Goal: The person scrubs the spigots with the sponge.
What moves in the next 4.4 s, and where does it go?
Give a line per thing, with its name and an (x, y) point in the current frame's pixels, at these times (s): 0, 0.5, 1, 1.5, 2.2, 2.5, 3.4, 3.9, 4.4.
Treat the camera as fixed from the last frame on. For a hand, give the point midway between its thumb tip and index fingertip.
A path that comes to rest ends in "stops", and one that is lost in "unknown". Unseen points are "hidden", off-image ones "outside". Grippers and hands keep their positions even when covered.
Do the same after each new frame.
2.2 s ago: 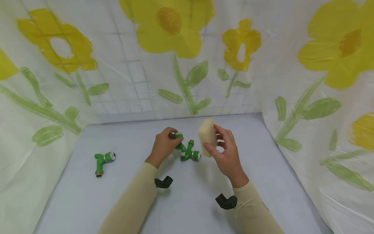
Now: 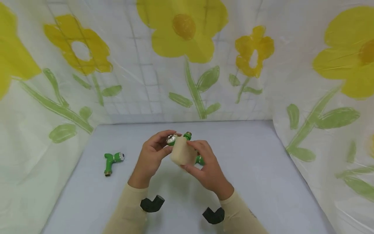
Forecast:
cream sponge block: (183, 151) (185, 149) (183, 152) (182, 153) (192, 145) (186, 148) (195, 142) stops
green spigot with silver knob: (175, 138) (174, 141) (174, 139) (175, 138) (178, 148) (175, 141) (178, 146) stops
right hand: (184, 151) (185, 151) (184, 152) (182, 154) (190, 146) (187, 149) (192, 144) stops

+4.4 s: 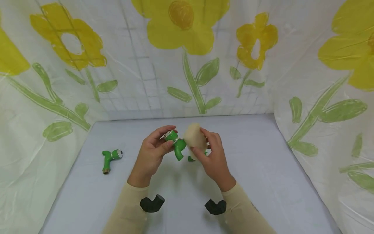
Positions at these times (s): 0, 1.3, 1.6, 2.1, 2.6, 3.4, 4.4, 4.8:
cream sponge block: (195, 138) (197, 138) (201, 137) (203, 135) (201, 137) (195, 140) (198, 138) (198, 137)
green spigot with silver knob: (178, 143) (182, 140) (185, 142) (187, 142) (186, 139) (183, 134) (182, 131) (182, 132)
left hand: (171, 134) (172, 138) (173, 141) (177, 143) (177, 142) (179, 141) (175, 139) (175, 140)
right hand: (192, 140) (196, 140) (199, 137) (201, 137) (199, 139) stops

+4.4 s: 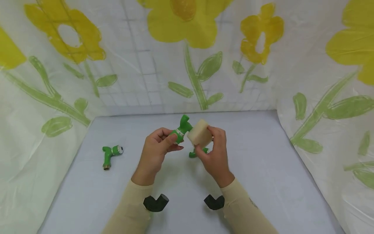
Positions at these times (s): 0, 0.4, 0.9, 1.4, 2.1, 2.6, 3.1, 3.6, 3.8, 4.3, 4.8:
green spigot with silver knob: (183, 127) (183, 129) (184, 140) (184, 138) (184, 128) (182, 128) stops
left hand: (176, 136) (177, 137) (183, 144) (181, 145) (178, 137) (176, 139) (178, 141) stops

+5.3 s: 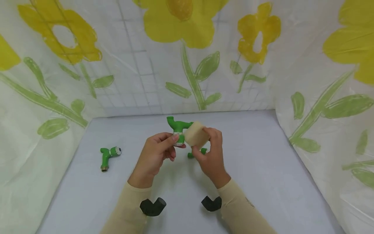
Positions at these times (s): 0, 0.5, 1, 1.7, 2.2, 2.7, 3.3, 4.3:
cream sponge block: (196, 135) (188, 139) (186, 141) (191, 138) (192, 137) (197, 136) (192, 138) (197, 137)
green spigot with silver knob: (178, 128) (183, 127) (179, 124) (178, 128) (179, 137) (185, 140) (182, 142) (185, 142)
left hand: (178, 140) (179, 139) (173, 130) (180, 132) (179, 140) (183, 139) (179, 138) (182, 140)
right hand: (197, 137) (191, 140) (187, 143) (190, 138) (190, 137) (194, 134) (189, 138) (194, 135)

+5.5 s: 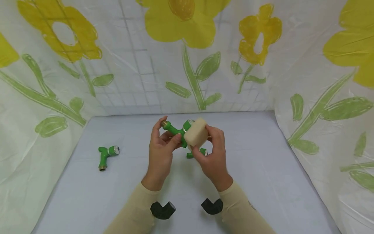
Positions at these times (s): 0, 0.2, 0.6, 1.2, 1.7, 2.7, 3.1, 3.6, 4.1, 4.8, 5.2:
left hand: (172, 125) (171, 125) (166, 124) (171, 131) (171, 130) (171, 130) (173, 132) (175, 131) (174, 132) stops

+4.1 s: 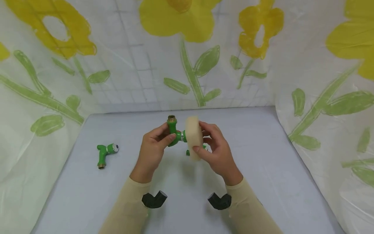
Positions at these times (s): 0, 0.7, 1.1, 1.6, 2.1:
cream sponge block: (194, 136) (199, 133) (198, 132) (199, 131) (202, 129)
green spigot with silver knob: (176, 134) (177, 136) (176, 135) (167, 130) (140, 123)
left hand: (172, 129) (172, 132) (171, 132) (159, 123) (132, 118)
right hand: (194, 134) (197, 132) (197, 132) (200, 130) (203, 128)

